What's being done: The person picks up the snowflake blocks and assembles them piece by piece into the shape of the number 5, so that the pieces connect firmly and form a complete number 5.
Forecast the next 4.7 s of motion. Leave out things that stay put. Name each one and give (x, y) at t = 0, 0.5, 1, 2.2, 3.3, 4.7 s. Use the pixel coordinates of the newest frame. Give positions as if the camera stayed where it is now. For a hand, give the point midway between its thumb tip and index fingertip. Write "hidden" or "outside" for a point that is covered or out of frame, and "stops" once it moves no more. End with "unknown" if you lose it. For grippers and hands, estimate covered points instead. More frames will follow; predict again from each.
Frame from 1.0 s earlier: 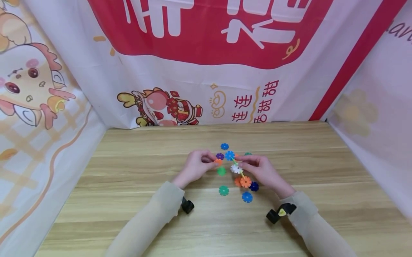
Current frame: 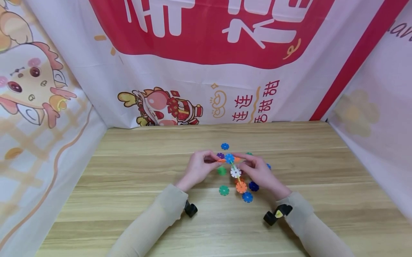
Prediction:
multicolored snowflake block assembly: (236, 172) (236, 178) (237, 179) stops
orange snowflake block: (221, 161) (225, 164) (226, 165) (229, 164) stops

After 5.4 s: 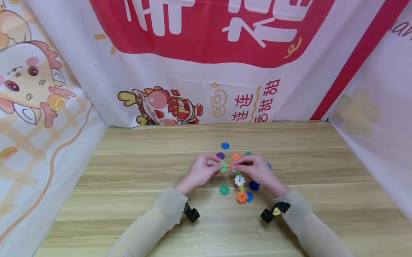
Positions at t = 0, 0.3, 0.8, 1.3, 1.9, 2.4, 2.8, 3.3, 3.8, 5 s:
multicolored snowflake block assembly: (239, 180) (241, 180) (241, 180) (242, 179) (242, 179) (243, 179) (243, 180) (240, 181) (240, 182) (241, 189)
purple snowflake block: (221, 155) (221, 155) (221, 155) (221, 155) (218, 158) (215, 162) (213, 163) (215, 165) (216, 166) (218, 170)
left hand: (220, 163) (217, 156) (217, 151) (218, 155) (215, 157) (211, 162) (210, 165) (212, 166) (214, 167) (215, 171)

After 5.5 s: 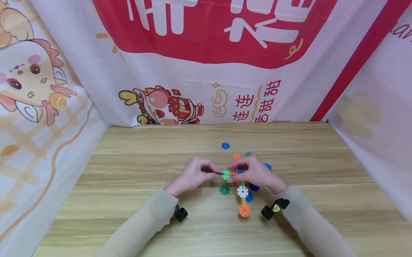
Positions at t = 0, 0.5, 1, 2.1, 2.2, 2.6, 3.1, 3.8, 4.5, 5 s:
multicolored snowflake block assembly: (243, 191) (244, 185) (249, 182) (255, 181) (255, 181) (253, 181) (253, 182) stops
orange snowflake block: (234, 173) (235, 169) (241, 165) (246, 163) (246, 163) (246, 164) (244, 166) (244, 166) (242, 163) hidden
light green snowflake block: (226, 174) (228, 168) (233, 165) (239, 163) (239, 163) (237, 164) (237, 165) (235, 165) (235, 164) hidden
purple snowflake block: (219, 173) (221, 168) (225, 165) (230, 162) (230, 162) (229, 163) (228, 164) (227, 164) (228, 164) (228, 167)
green snowflake block: (224, 189) (224, 189) (224, 189) (224, 187) (223, 181) (217, 167) (218, 164) (219, 165) (220, 166) (220, 168)
left hand: (216, 174) (218, 170) (216, 172) (223, 186) (222, 182) (215, 168) (214, 163) (215, 163) (217, 164) (216, 168)
right hand: (225, 174) (224, 169) (229, 166) (235, 164) (235, 164) (233, 165) (232, 166) (231, 166) (229, 164) (227, 167)

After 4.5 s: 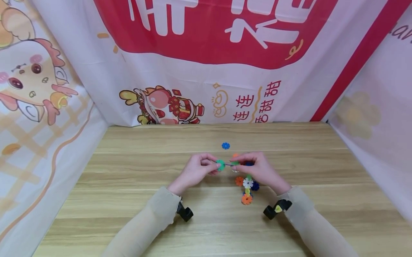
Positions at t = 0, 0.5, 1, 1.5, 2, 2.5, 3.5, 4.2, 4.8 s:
multicolored snowflake block assembly: (248, 183) (249, 182) (250, 183) (249, 183) (247, 176) (244, 171) (236, 158) (224, 158) (225, 156)
orange snowflake block: (242, 163) hidden hidden hidden (237, 161) (234, 158) (222, 163) (211, 164) (211, 163)
light green snowflake block: (235, 164) hidden hidden hidden (230, 163) (227, 161) (220, 168) (212, 168) (212, 168)
purple snowflake block: (228, 164) (228, 167) (228, 168) (227, 168) (224, 164) (220, 162) (217, 174) hidden hidden
green snowflake block: (220, 166) (220, 168) (219, 169) (220, 169) (217, 166) (213, 165) (215, 180) (209, 178) (209, 179)
left hand: (217, 164) (216, 168) (216, 168) (216, 168) (213, 164) (209, 163) (214, 180) (210, 178) (210, 178)
right hand: (229, 164) (227, 167) (227, 167) (225, 168) (230, 157) (242, 172) (238, 154) (227, 154) (228, 153)

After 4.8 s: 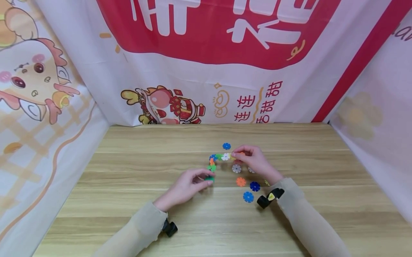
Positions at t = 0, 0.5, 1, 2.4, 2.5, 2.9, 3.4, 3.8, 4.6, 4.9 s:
multicolored snowflake block assembly: (226, 156) (225, 154) (226, 153) (220, 144) (219, 144) (220, 143) (220, 144) (220, 143) (214, 146) (218, 144)
orange snowflake block: (212, 163) (211, 161) (212, 160) (206, 151) (206, 151) (207, 150) (207, 151) (207, 150) (204, 154) (206, 151)
light green snowflake block: (212, 168) (210, 169) (211, 166) (206, 159) stops
purple snowflake block: hidden (209, 176) (211, 174) (207, 166) (207, 166) (208, 165) (207, 165) (208, 165) (207, 167) hidden
orange snowflake block: (238, 160) (238, 160) (238, 160) (235, 159) (232, 160) (221, 168) (218, 170) stops
left hand: (211, 178) (206, 180) (207, 179) (203, 170) (204, 170) (204, 169) (205, 169) (205, 169) (209, 171) (211, 171)
right hand: (229, 153) (228, 151) (228, 149) (230, 160) (227, 161) (218, 168) stops

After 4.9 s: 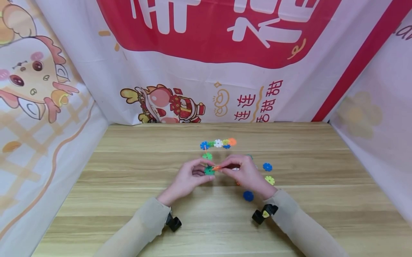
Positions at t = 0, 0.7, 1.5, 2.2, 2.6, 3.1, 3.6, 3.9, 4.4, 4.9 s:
multicolored snowflake block assembly: (218, 143) (217, 143) (214, 143) (215, 141) (216, 142) (216, 139) (215, 139) (215, 138) (213, 137) (205, 138)
green snowflake block: (250, 156) (249, 157) (248, 158) (227, 165) (225, 168) (224, 167) (222, 167) (222, 167) (223, 164) (225, 159)
right hand: (215, 169) (216, 166) (245, 158) (226, 162) (223, 164) (222, 163) (221, 163) (220, 164) (220, 160) (225, 158)

